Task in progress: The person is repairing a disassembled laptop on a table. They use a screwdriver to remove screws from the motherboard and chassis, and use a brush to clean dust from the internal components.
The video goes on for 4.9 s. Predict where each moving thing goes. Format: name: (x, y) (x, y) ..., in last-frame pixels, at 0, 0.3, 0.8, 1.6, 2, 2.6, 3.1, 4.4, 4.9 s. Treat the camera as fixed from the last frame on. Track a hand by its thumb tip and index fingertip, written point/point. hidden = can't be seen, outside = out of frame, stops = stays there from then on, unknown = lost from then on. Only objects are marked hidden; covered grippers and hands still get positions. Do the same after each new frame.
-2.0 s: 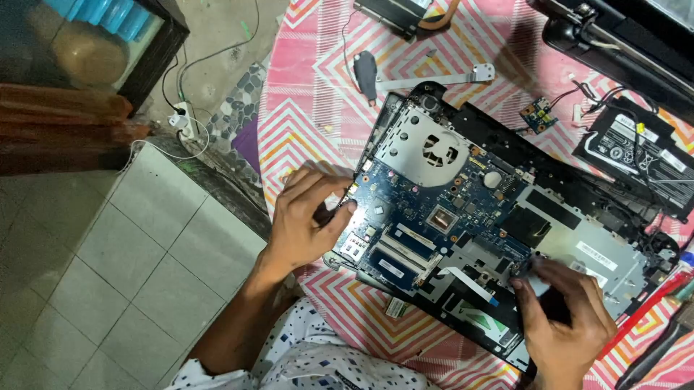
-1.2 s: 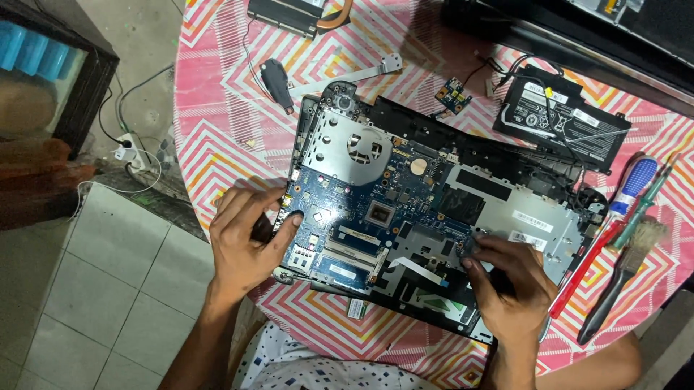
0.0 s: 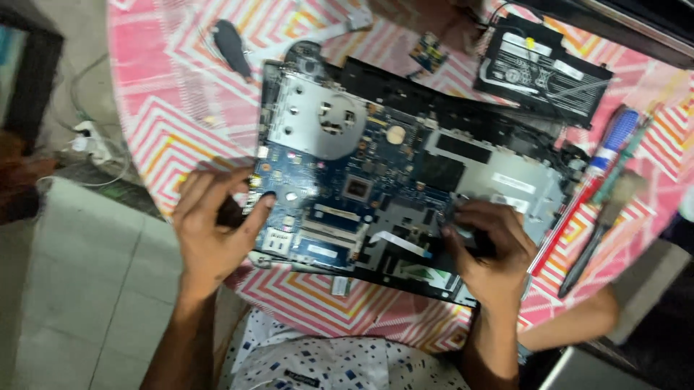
long screwdriver with blue and white handle: (586, 183) (586, 183) (586, 183) (586, 183) (586, 183) (586, 183) (578, 190) (620, 211) (597, 219)
right hand: (443, 223)/(455, 220) (445, 224)/(457, 218) (447, 222)/(455, 213) (456, 222)/(464, 222) (539, 256)/(539, 250) (563, 248)/(575, 242) (568, 241)/(561, 245) (591, 237)/(572, 256) (579, 241)/(562, 263)

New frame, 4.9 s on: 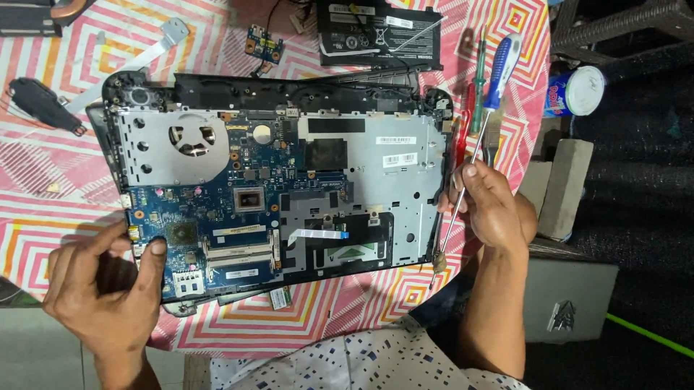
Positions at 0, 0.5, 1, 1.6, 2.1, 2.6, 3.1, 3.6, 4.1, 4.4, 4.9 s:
long screwdriver with blue and white handle: (478, 143) (472, 144) (478, 152) (477, 160) (523, 182) (522, 208) (586, 227) (586, 202) (488, 173) (477, 188) (466, 169)
metal table knife: hidden hidden (445, 200) (449, 202) (458, 236) (406, 235) (371, 204) (331, 196) (301, 233) (84, 149) (49, 137)
left hand: (157, 238)/(123, 226) (157, 235)/(121, 222) (159, 236)/(122, 222) (155, 234)/(122, 220) (428, 277)/(434, 261) (430, 276)/(428, 285) (404, 248)/(406, 256) (379, 243)/(384, 235) (367, 271)/(375, 248) (164, 214)/(161, 256) (75, 206)/(59, 219)
right hand: (467, 168)/(462, 193) (461, 169)/(456, 194) (463, 171)/(458, 201) (463, 178)/(457, 204) (500, 213)/(483, 233) (489, 259)/(475, 278) (441, 284)/(444, 297) (473, 288)/(457, 296) (396, 264)/(401, 264) (400, 270)/(398, 267) (397, 258)/(394, 258)

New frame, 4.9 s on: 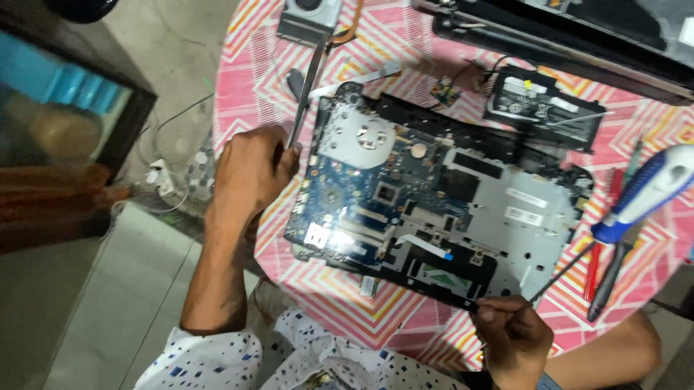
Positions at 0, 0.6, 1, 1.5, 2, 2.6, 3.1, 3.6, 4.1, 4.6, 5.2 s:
long screwdriver with blue and white handle: (593, 244) (604, 244) (642, 238) (659, 315) (575, 305) (654, 388) outside outside (668, 380) (647, 260) (606, 227)
metal table knife: (303, 106) (362, 47) (356, 52) (347, 66) stops
left hand: (291, 151)/(277, 155) (343, 68)/(324, 82) (329, 66)/(327, 68) (489, 314)/(495, 301) (476, 311)/(479, 306) (460, 276)/(464, 266) (452, 269)/(456, 264) (452, 268)/(455, 262) (453, 268)/(465, 240) (398, 230)/(400, 211) (394, 225)/(395, 206)
right hand: (486, 304)/(482, 305) (521, 305)/(521, 305) (564, 296)/(562, 300) (507, 313)/(506, 314) (483, 321)/(487, 304) (611, 369)/(587, 359) (592, 359)/(568, 343) (582, 360)/(566, 344) (623, 359)/(602, 340) (580, 241)/(559, 238) (517, 204)/(511, 203)

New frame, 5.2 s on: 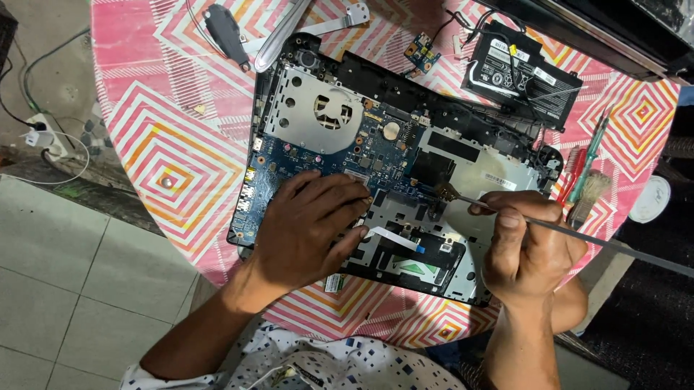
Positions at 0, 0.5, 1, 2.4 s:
long screwdriver with blue and white handle: (613, 247) (625, 245) (666, 219) (681, 242)
left hand: (370, 228)/(370, 204) (369, 237)/(371, 209) (572, 225)/(579, 232) (570, 292)/(624, 244)
right hand: (516, 213)/(502, 205) (488, 196)/(473, 204) (498, 215)/(490, 213) (503, 200)/(504, 234)

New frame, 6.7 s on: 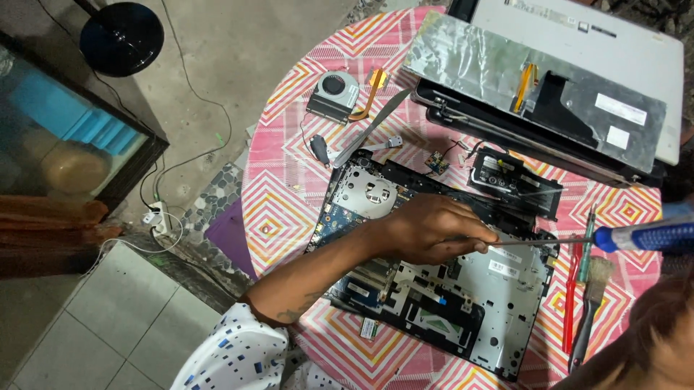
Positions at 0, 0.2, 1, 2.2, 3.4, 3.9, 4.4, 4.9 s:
long screwdriver with blue and white handle: (580, 241) (573, 242) (616, 266) (615, 310) (585, 311) (583, 314) (593, 315) (596, 314)
left hand: (481, 242)/(493, 245) (480, 250)/(492, 243) (496, 276)/(507, 268) (488, 256)/(492, 256) (487, 265)/(474, 267) (488, 269)/(474, 270) (491, 270)/(493, 268) (486, 279)/(485, 278)

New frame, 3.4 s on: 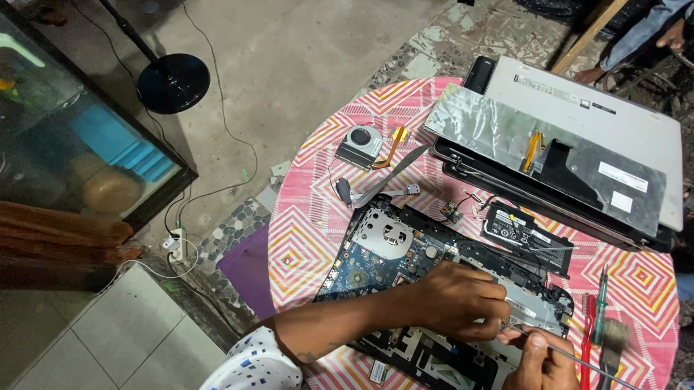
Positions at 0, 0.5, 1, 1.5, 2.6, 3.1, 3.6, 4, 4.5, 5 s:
long screwdriver with blue and white handle: (602, 372) (599, 374) (610, 377) (614, 377) outside outside outside (641, 388) (637, 310) (559, 185)
left hand: (500, 314)/(488, 315) (501, 318)/(488, 318) (504, 319)/(506, 318) (499, 329)/(498, 328) (503, 321)/(506, 319) (509, 328)/(511, 327) (507, 328)/(507, 326) (504, 358)/(519, 335) (494, 310)/(507, 306) (422, 233)/(433, 232)
right hand: (537, 334)/(528, 330) (541, 337)/(531, 332) (548, 338)/(538, 334) (547, 348)/(533, 341) (598, 372)/(555, 368) (611, 384)/(592, 373) (605, 365)/(562, 379) (566, 360)/(557, 358) (535, 309)/(536, 313) (521, 193)/(512, 213)

